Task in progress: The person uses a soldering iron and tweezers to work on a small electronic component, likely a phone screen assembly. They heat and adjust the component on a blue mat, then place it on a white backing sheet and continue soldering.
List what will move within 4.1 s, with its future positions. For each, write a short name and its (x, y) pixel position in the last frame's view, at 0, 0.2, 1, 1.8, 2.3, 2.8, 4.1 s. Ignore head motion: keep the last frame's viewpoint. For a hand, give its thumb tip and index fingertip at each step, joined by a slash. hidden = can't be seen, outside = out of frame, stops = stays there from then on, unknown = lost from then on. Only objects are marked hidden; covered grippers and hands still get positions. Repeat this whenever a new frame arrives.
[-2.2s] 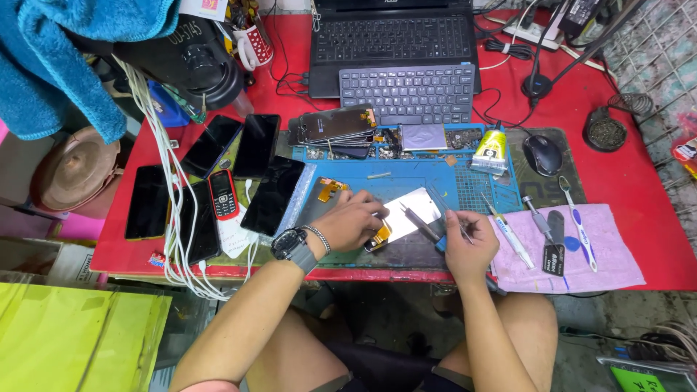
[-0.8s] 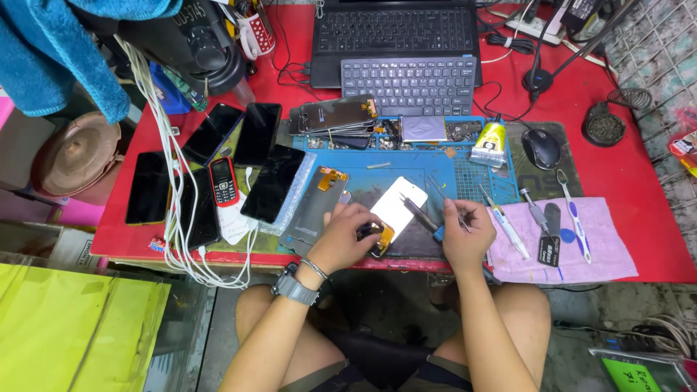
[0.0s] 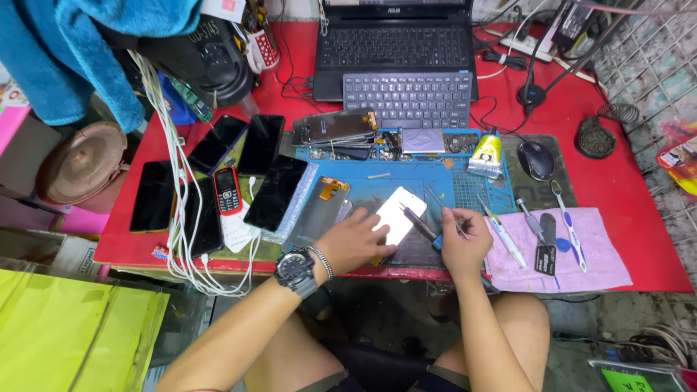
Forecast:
silver-backed phone screen with flex cable and circuit board: (395, 221) (398, 216) (376, 231) (351, 215) (370, 219) (367, 219) (393, 217)
left hand: (372, 249)/(385, 250) (383, 244)/(382, 248) (363, 248)/(373, 239) (350, 215)/(352, 204) (369, 219)/(375, 191) (357, 241)/(362, 221) (395, 240)/(385, 220)

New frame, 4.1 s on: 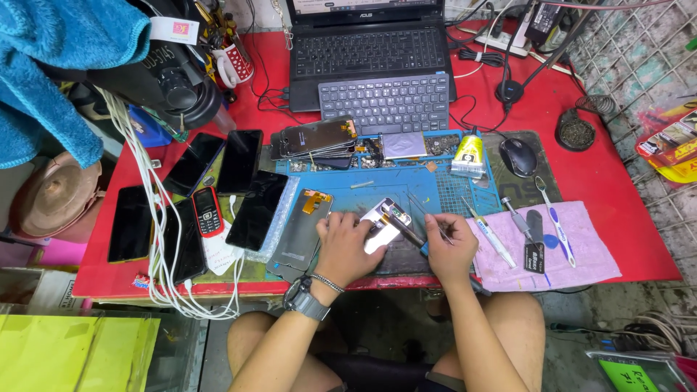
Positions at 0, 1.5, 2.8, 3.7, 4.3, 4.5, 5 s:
silver-backed phone screen with flex cable and circuit board: (378, 226) (394, 226) (376, 226) (373, 228) (374, 227) stops
left hand: (382, 249)/(370, 229) (391, 235)/(400, 224) (371, 244)/(366, 234) (383, 247)/(359, 238) (380, 250)/(360, 231) stops

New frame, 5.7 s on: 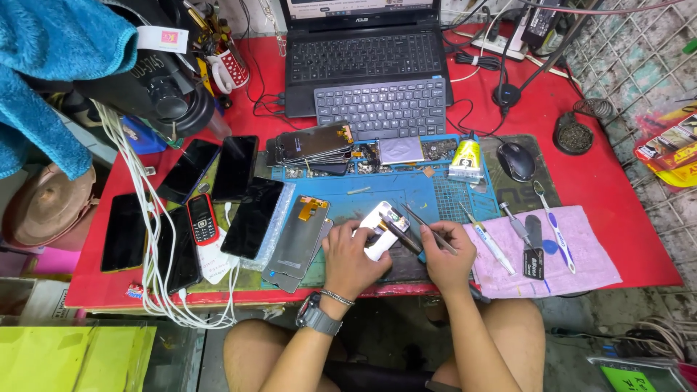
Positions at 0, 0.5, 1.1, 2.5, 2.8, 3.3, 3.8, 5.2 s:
metal tweezers: (429, 230) (425, 234) (421, 239) (418, 238) (417, 238) (414, 242) (411, 240) (407, 249)
left hand: (383, 256)/(371, 237) (387, 260)/(373, 241) (385, 261)/(370, 244) (383, 261)/(369, 247) (383, 261)/(368, 247) (380, 264)/(366, 251) stops
right hand: (424, 226)/(431, 227) (417, 231)/(423, 227) (412, 236)/(418, 232) (409, 232)/(415, 232) (405, 233)/(414, 235) (405, 236)/(410, 239) (402, 235)/(404, 238) (397, 245)/(401, 247)

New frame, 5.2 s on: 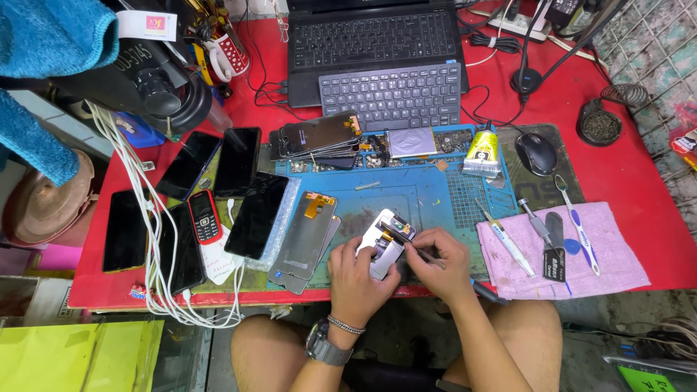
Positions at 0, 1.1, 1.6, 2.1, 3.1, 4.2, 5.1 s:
metal tweezers: (419, 252) (424, 247) (420, 250) (421, 250) (421, 249) (422, 249) (431, 232)
right hand: (408, 247)/(413, 250) (413, 241)/(417, 243) (410, 245)/(413, 250) (410, 244)/(415, 248) (408, 242)/(416, 245) (409, 241)/(416, 243) (428, 229)/(434, 233)

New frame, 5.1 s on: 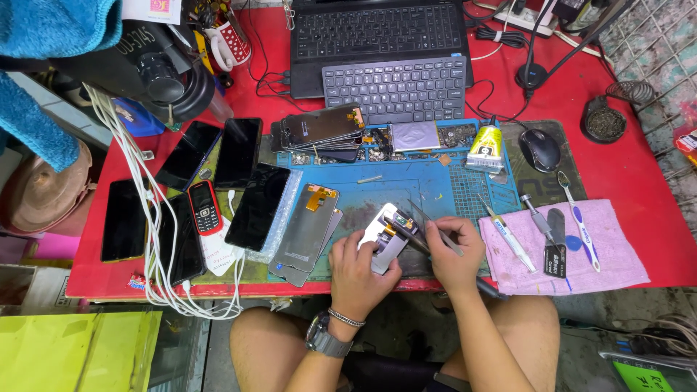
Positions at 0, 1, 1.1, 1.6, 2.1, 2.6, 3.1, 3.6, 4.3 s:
silver-backed phone screen with flex cable and circuit board: (386, 236) (385, 237) (386, 237) (385, 237) (385, 237) (384, 236) (369, 235) (334, 117) (319, 125)
left hand: (391, 262)/(376, 248) (391, 262)/(375, 248) (391, 262)/(376, 248) (391, 262)/(375, 248) (391, 262)/(375, 247) (390, 262)/(375, 247) (378, 259)/(361, 241) (328, 143)/(325, 112) (370, 254)/(363, 238)

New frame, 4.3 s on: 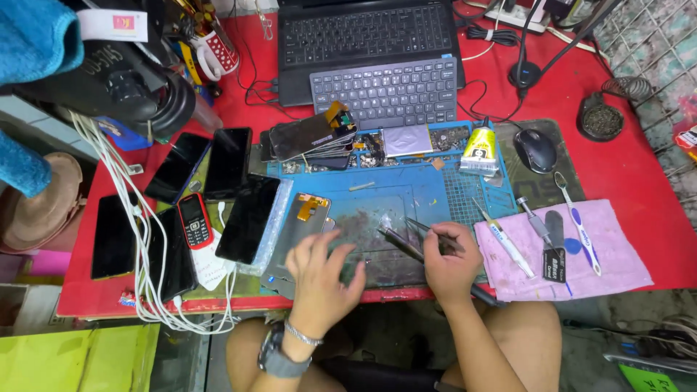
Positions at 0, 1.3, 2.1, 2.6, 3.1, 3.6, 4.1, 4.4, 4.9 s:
gray phone screen with orange flex and blue sticker: (298, 232) (302, 228) (300, 251) stops
silver-backed phone screen with orange flex: (326, 228) (321, 235) (349, 257) (351, 268) stops
left hand: (361, 266)/(353, 250) (328, 238)/(298, 214) (363, 253)/(354, 243) (354, 264)/(354, 261) (355, 255)/(365, 247) (351, 255)/(361, 246) (356, 253)/(361, 246) (346, 252)/(358, 258) (352, 255)/(361, 241)

